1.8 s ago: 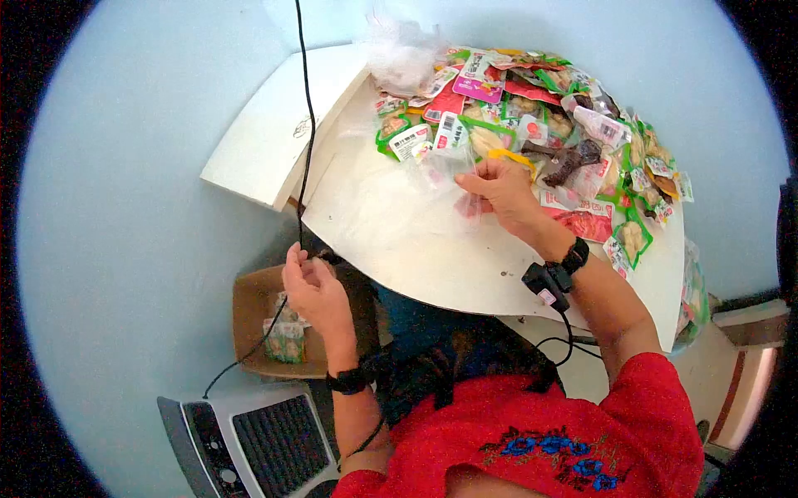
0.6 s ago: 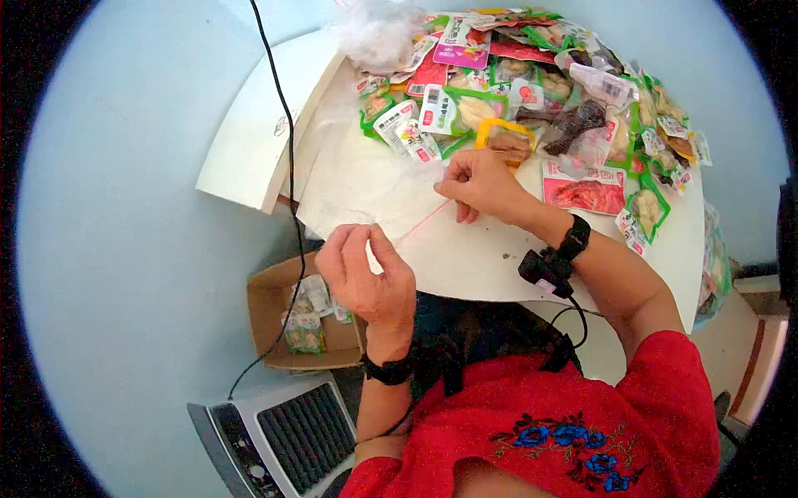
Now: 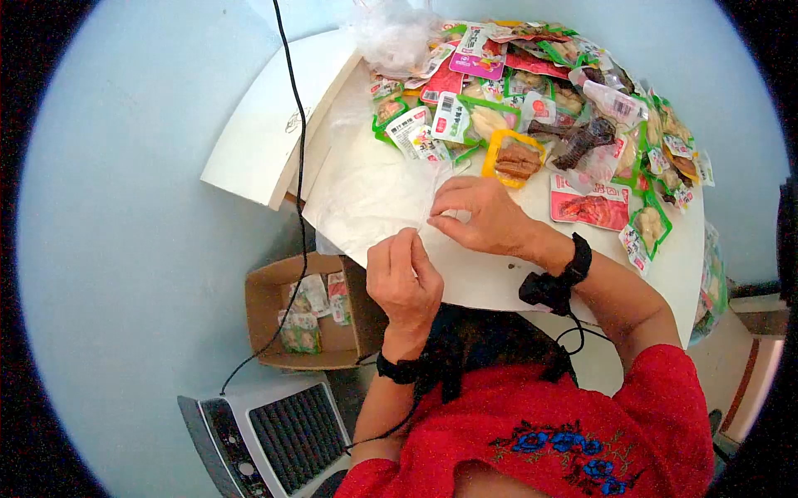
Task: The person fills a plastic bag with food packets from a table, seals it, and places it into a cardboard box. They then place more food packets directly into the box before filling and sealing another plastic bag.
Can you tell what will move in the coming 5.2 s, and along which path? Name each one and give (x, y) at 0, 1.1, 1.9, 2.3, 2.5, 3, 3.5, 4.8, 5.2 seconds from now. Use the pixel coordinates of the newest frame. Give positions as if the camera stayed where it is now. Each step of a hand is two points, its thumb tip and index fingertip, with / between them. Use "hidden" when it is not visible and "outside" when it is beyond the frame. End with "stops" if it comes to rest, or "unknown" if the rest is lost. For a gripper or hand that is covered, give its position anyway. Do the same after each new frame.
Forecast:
clear zip bag with red seal: (380, 199) (394, 194) (389, 198) (388, 202) (398, 207) (380, 210) (394, 205) (397, 203) (398, 191)
small green food packet: (436, 147) (436, 147) (436, 147) (436, 147) (436, 147) (447, 152) (555, 207) (476, 243) (407, 198)
left hand: (411, 237)/(411, 231) (424, 236)/(428, 229) (420, 234)/(423, 213) (417, 243)/(424, 216) (416, 246)/(423, 217) (416, 245)/(421, 217) (414, 248)/(415, 211) (444, 243)/(439, 210) (442, 246)/(438, 213)
right hand: (440, 221)/(436, 210) (438, 241)/(425, 222) (440, 235)/(419, 208) (461, 232)/(452, 218) (464, 174)/(451, 165) (431, 133)/(432, 133) (586, 212)/(561, 198) (484, 245)/(473, 219) (440, 212)/(430, 199)

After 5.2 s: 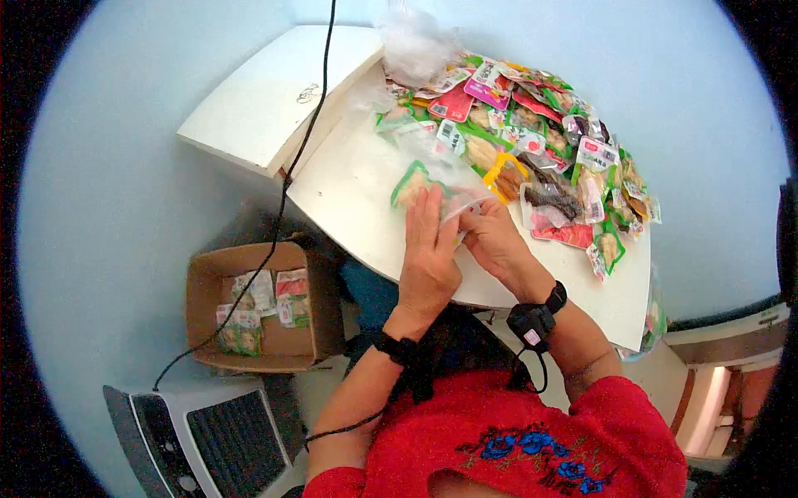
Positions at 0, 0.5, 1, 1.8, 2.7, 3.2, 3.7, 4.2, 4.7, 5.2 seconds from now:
clear zip bag with red seal: (418, 181) (395, 184) (396, 182) (412, 186) (421, 193) (416, 188) (402, 191) (400, 186) (400, 182) (412, 186)
small green food packet: (418, 190) (374, 197) (369, 196) stops
clear packet with dark duck leg: (557, 199) (557, 199) (557, 199) (557, 199) (553, 202) (565, 211) (499, 241) (431, 186) (408, 172) (399, 174)
left hand: (448, 239)/(454, 206) (447, 243)/(447, 205) (445, 240)/(436, 204) (444, 245)/(445, 204) (432, 251)/(447, 201) (435, 251)/(452, 204) (444, 241)/(452, 202) (453, 239)/(456, 209) (450, 238)/(450, 199) (469, 243)/(454, 205)
right hand: (452, 206)/(442, 194) (409, 203)/(403, 197) (407, 195)/(404, 201) (401, 212)/(392, 208) (582, 210)/(601, 191) (597, 213)/(598, 202) (532, 245)/(520, 235) (462, 211)/(452, 190) (436, 190)/(421, 182) (434, 195)/(425, 191)

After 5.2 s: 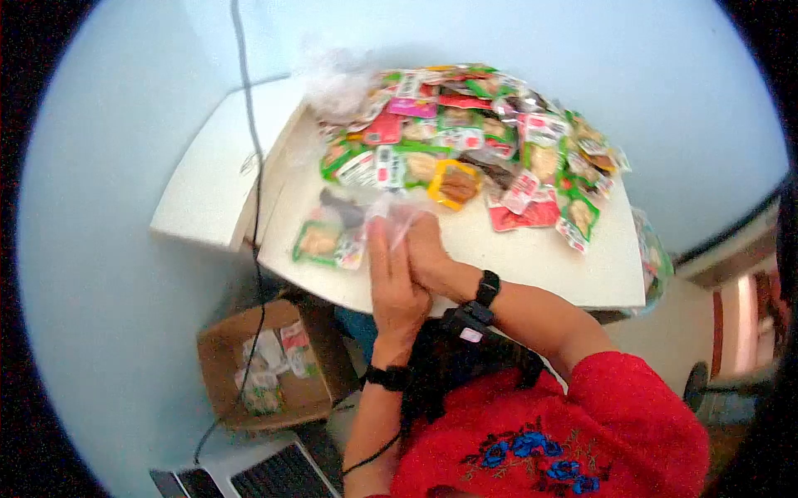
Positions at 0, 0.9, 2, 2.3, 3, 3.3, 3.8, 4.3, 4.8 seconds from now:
clear zip bag with red seal: (355, 224) (380, 230) (340, 231) (338, 227) (343, 220) (345, 220) (358, 217) (361, 224) (365, 231)
clear packet with dark duck leg: (350, 212) (377, 217) stops
small green food packet: (579, 218) (579, 222) (448, 254) (398, 244) (352, 209) (350, 206) (342, 201) stops
yellow packet of brown meat: (456, 184) (456, 184) (456, 184) (456, 184) (456, 184) (456, 184) (456, 184) (448, 193) (455, 243)
left hand: (426, 260)/(399, 230) (399, 273)/(404, 232) (402, 269)/(401, 234) (407, 264)/(403, 232) (407, 261)/(400, 228) (413, 261)/(397, 229) (399, 267)/(395, 228) (402, 269)/(415, 240) (464, 264)/(442, 233)
right hand: (386, 223)/(377, 222) (589, 216)/(608, 219) (464, 260)/(449, 241) (426, 247)/(403, 225) (393, 215)/(376, 217) (391, 212)/(374, 219) (402, 226)/(393, 216) (452, 192)/(442, 178) (475, 260)/(476, 242)

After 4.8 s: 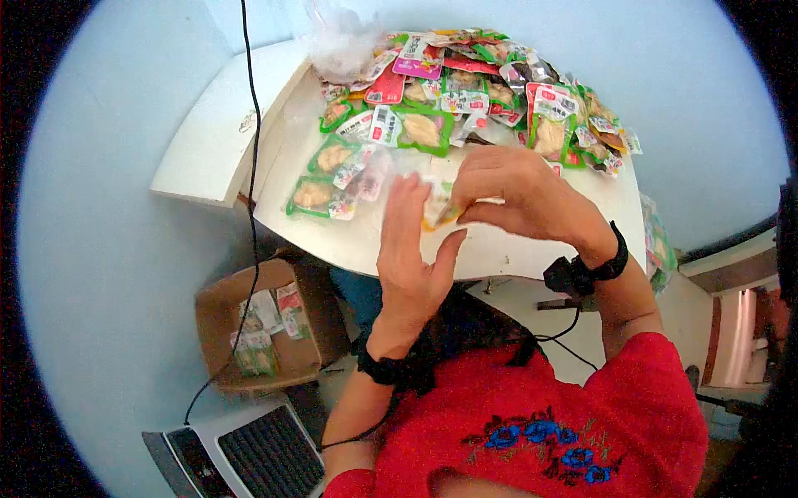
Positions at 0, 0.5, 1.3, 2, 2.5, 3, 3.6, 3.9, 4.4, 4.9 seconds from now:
clear zip bag with red seal: (355, 181) (355, 181) (338, 195) (332, 190) (328, 190) (322, 191) (324, 194) (321, 196) (345, 202) (347, 198)
yellow packet of brown meat: (446, 203) (404, 219) (475, 207) (430, 205) (363, 197) (331, 201) (337, 200) (337, 198) (319, 192) (319, 193)
left hand: (454, 226)/(431, 191) (413, 225)/(406, 211) (418, 241)/(403, 232) (395, 216)/(389, 201) (399, 217)/(391, 202) (399, 224)/(393, 210) (407, 231)/(399, 214) (406, 233)/(396, 215) (333, 214)/(307, 190) (332, 218)/(307, 188)
right hand: (465, 221)/(466, 202) (447, 243)/(428, 208) (495, 211)/(488, 184) (449, 205)/(438, 183) (390, 200)/(373, 182) (350, 201)/(347, 194) (361, 200)/(357, 195) (362, 209)/(355, 196) (349, 215)/(340, 206) (436, 194)/(436, 178)

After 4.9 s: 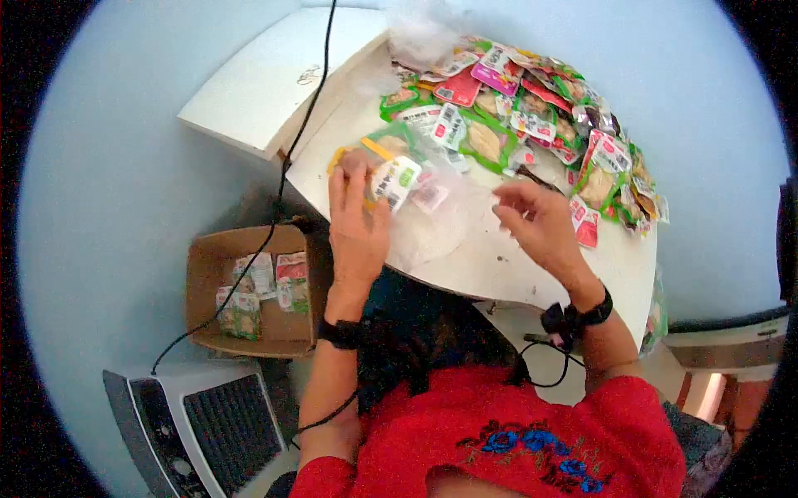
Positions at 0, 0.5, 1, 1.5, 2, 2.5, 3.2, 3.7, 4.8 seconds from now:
clear zip bag with red seal: (409, 189) (414, 190) (415, 176) (451, 209) (466, 157) (493, 154) (488, 155) (461, 161) (484, 165)
clear packet with dark duck leg: (428, 192) (428, 192) (466, 219) (507, 252) (512, 167) (527, 166) (523, 171) (507, 176) (515, 181)
yellow packet of brown meat: (377, 174) (379, 176) (376, 174) (421, 277) (414, 195) (434, 193) (423, 198) (411, 194) (423, 207)
left hand: (381, 204)/(363, 164) (434, 288)/(418, 227) (397, 230)/(396, 204) (302, 154)/(333, 159) (333, 145)/(347, 147) (459, 137)/(451, 112) (451, 132)/(441, 124) (339, 148)/(329, 148) (450, 133)/(443, 133)
right hand: (495, 211)/(497, 195) (487, 187)/(476, 175) (494, 180)/(488, 169) (511, 123)/(503, 125) (523, 108)/(517, 111) (523, 106)/(519, 110) (514, 113)/(498, 100) (503, 117)/(483, 121) (498, 138)/(478, 105)

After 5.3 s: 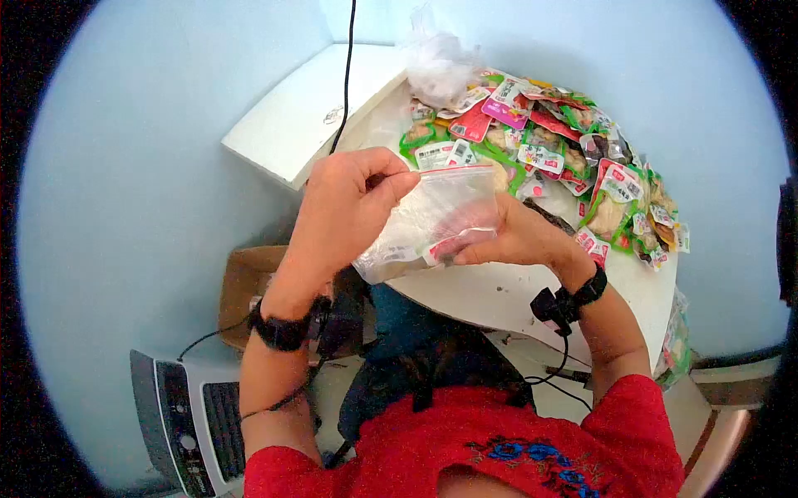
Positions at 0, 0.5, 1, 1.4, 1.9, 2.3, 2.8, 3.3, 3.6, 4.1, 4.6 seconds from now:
clear zip bag with red seal: (430, 222) (431, 247) (403, 237) (344, 306) (297, 330) (287, 329) (285, 326) (290, 328) (294, 331) (301, 327) (301, 322)
clear packet with dark duck leg: (459, 244) (458, 246) (431, 230) (363, 288) (294, 308) (293, 311) (297, 316) (301, 327) (305, 331) hidden hidden
yellow packet of brown meat: (399, 263) (405, 272) (391, 249) (330, 317) (294, 341) (282, 333) (279, 324) (278, 327) hidden hidden hidden
left hand: (409, 181)/(397, 187) (422, 223)/(421, 225) (350, 231)/(394, 228) (326, 316)/(336, 301) (283, 334)/(291, 323) (276, 327)/(281, 319) (276, 317)/(279, 316) (271, 318)/(275, 324) (284, 322)/(281, 327) (303, 330)/(293, 323) (307, 329)/(301, 326)
right hand: (459, 264)/(442, 241) (465, 263)/(469, 175) (435, 225)/(425, 202) (364, 259)/(364, 248) (366, 269)/(344, 236) stops

